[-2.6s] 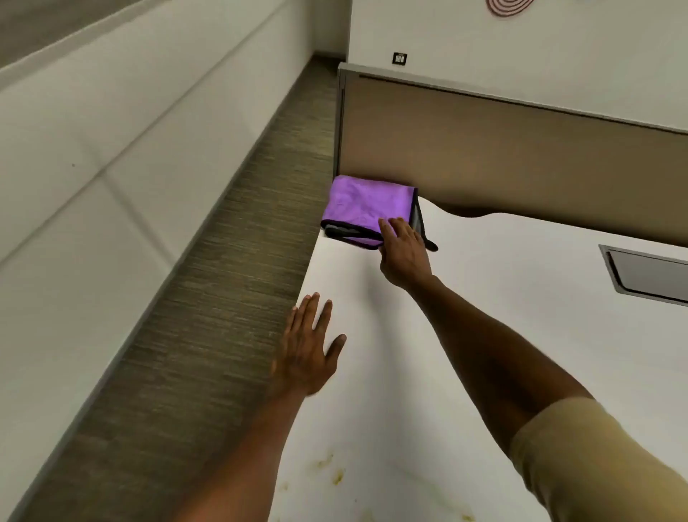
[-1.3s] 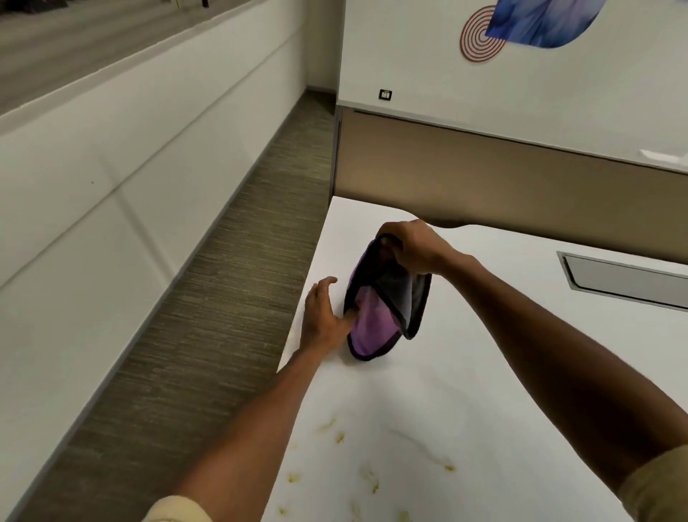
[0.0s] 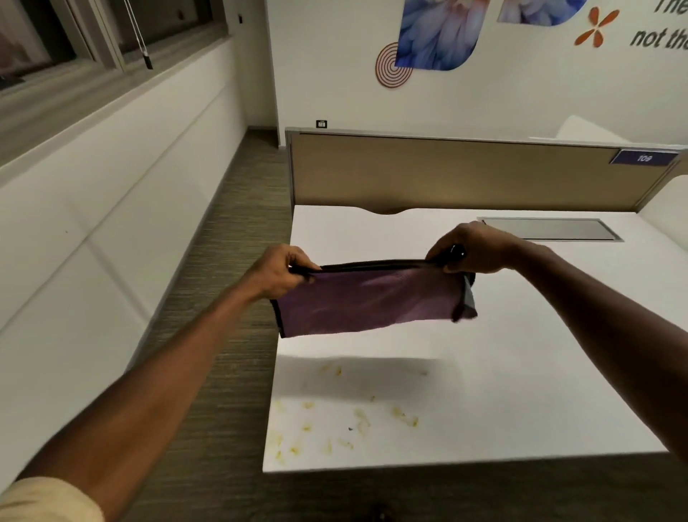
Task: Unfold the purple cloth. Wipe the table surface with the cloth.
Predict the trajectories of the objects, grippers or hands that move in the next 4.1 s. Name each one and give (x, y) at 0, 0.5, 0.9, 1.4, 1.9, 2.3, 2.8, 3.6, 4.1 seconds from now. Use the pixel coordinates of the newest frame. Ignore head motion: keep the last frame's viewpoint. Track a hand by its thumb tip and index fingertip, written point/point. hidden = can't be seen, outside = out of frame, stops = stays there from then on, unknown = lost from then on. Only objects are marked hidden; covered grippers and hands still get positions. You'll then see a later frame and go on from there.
purple cloth with black trim: (374, 298) (387, 320) (394, 314) (393, 376) (388, 373) (404, 352) (373, 368) (354, 352) (430, 343)
left hand: (308, 282)/(315, 270) (311, 294)/(320, 287) (317, 311)/(331, 310) (306, 338)/(313, 326) (298, 351)/(297, 331) (303, 346)/(300, 322) (302, 343)/(303, 324) (305, 332)/(302, 312) (311, 336)/(313, 315)
right hand: (450, 270)/(429, 263) (468, 289)/(455, 289) (472, 340)/(459, 336) (420, 405)/(416, 399) (397, 422)/(383, 389) (391, 372)/(402, 346) (354, 401)/(353, 369) (320, 366)/(332, 338) (409, 357)/(421, 335)

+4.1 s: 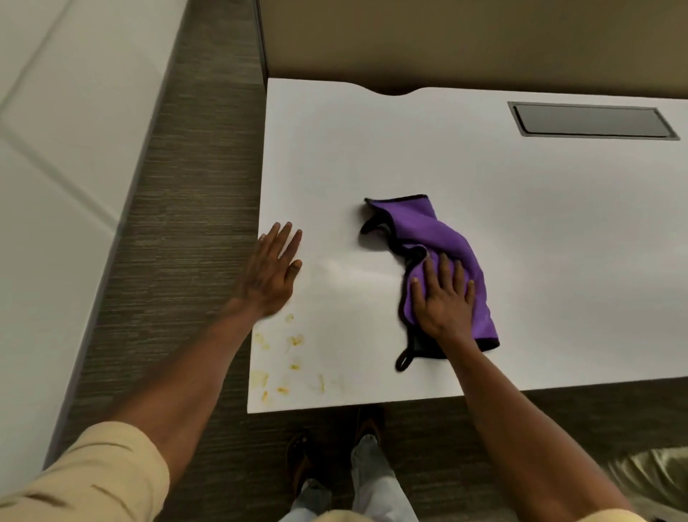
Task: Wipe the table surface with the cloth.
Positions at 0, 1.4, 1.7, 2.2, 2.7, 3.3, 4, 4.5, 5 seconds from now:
purple cloth with black trim: (441, 269) (452, 292) (393, 316) (370, 313) (346, 325) (339, 324) (306, 328) (315, 337) (312, 338)
right hand: (415, 284)/(430, 258) (410, 306)/(431, 280) (355, 365)/(365, 326) (325, 334)/(348, 301) (295, 353)/(316, 305) (304, 358)/(306, 318) (260, 368)/(257, 331) (276, 349)/(291, 321) (279, 345)/(295, 316)

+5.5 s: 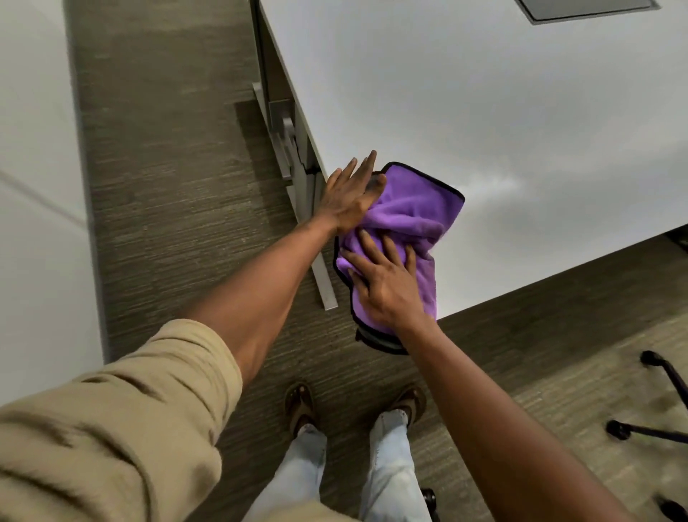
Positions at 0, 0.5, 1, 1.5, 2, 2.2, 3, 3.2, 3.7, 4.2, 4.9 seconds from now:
purple cloth with black trim: (396, 248) (390, 257) (380, 292) (391, 298) (398, 305) (389, 298) (397, 303) (403, 313) (391, 300) (394, 297) (403, 302)
left hand: (384, 177)/(371, 154) (387, 179)/(370, 155) (393, 197)/(377, 162) (397, 200)/(375, 170) (402, 195)/(379, 163) stops
right hand: (351, 272)/(346, 249) (358, 295)/(363, 288) (364, 328)/(378, 324) (368, 335)/(380, 330) (373, 346)/(382, 341) (363, 317)/(370, 312) (374, 344)/(383, 336) (394, 357)/(373, 339) (401, 332)/(398, 304) (377, 330)/(379, 299) (419, 303)/(413, 298)

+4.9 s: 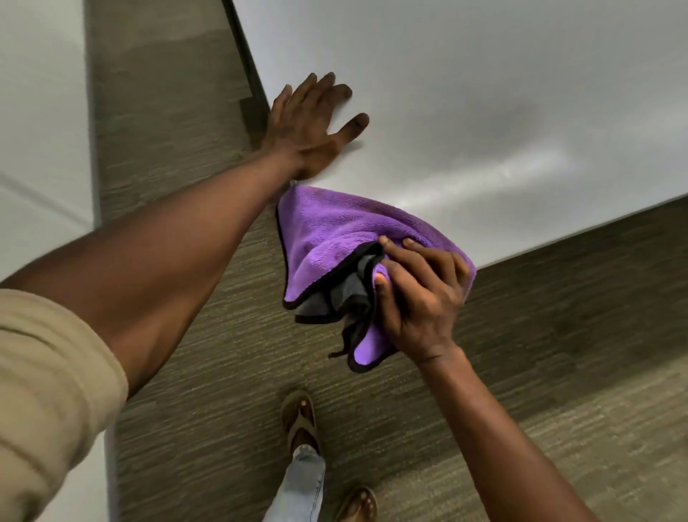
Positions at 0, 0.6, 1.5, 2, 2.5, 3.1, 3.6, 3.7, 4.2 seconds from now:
purple cloth with black trim: (365, 264) (402, 228) (361, 216) (331, 225) (344, 246) (336, 254) (338, 258) (345, 249) (333, 262)
left hand: (360, 120)/(342, 95) (360, 115)/(344, 98) (349, 125)/(346, 93) (358, 123)/(354, 94) (362, 123)/(350, 93) (352, 110)/(350, 91) (351, 109)/(351, 92) stops
right hand: (385, 262)/(381, 260) (407, 276)/(405, 268) (319, 220)/(313, 193) (297, 244)/(302, 238) (290, 249)/(299, 246) (295, 261)/(314, 259) (302, 260)/(313, 256) (295, 247)/(311, 241) (309, 260)/(310, 255)

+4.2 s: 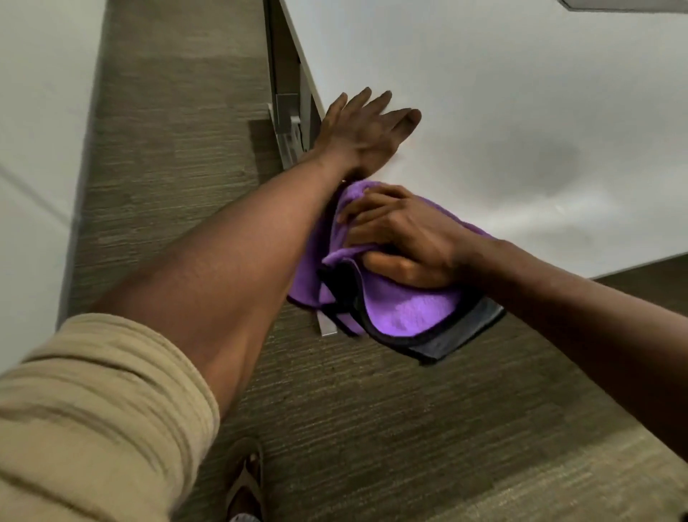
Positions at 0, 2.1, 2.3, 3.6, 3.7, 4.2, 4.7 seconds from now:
purple cloth with black trim: (389, 271) (461, 246) (502, 241) (415, 248) (410, 258) (400, 255) (385, 268)
left hand: (412, 119)/(406, 108) (401, 128)/(401, 110) (420, 127)/(411, 114) (419, 113)/(400, 123) (425, 127)/(405, 114) (410, 150)/(410, 111) (403, 142)/(409, 120)
right hand: (366, 266)/(360, 262) (496, 302)/(489, 265) (547, 291)/(548, 256) (400, 255)/(393, 217) (384, 235)/(377, 200) (364, 262)/(356, 246) (361, 267)/(354, 255)

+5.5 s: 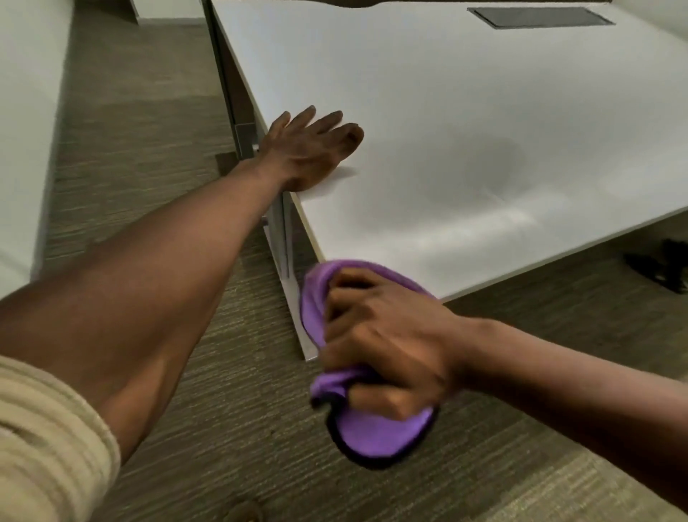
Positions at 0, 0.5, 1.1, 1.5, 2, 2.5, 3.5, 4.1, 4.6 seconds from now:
purple cloth with black trim: (368, 361) (350, 298) (421, 299) (378, 298) (460, 280) (517, 255) (476, 260) (445, 245) (420, 237)
left hand: (348, 145)/(352, 127) (345, 142)/(350, 128) (351, 133)/(351, 122) (344, 143)/(347, 132) (357, 147)/(354, 126) (369, 153)/(366, 127) (363, 141)/(361, 130) (363, 135)/(363, 129) (351, 123)/(354, 118)
right hand: (339, 385)/(363, 370) (314, 315)/(327, 308) (488, 328)/(461, 309) (357, 337)/(380, 295) (460, 293)/(481, 263) (535, 249)/(542, 220) (469, 263)/(464, 230) (415, 239)/(403, 205) (362, 227)/(348, 193)

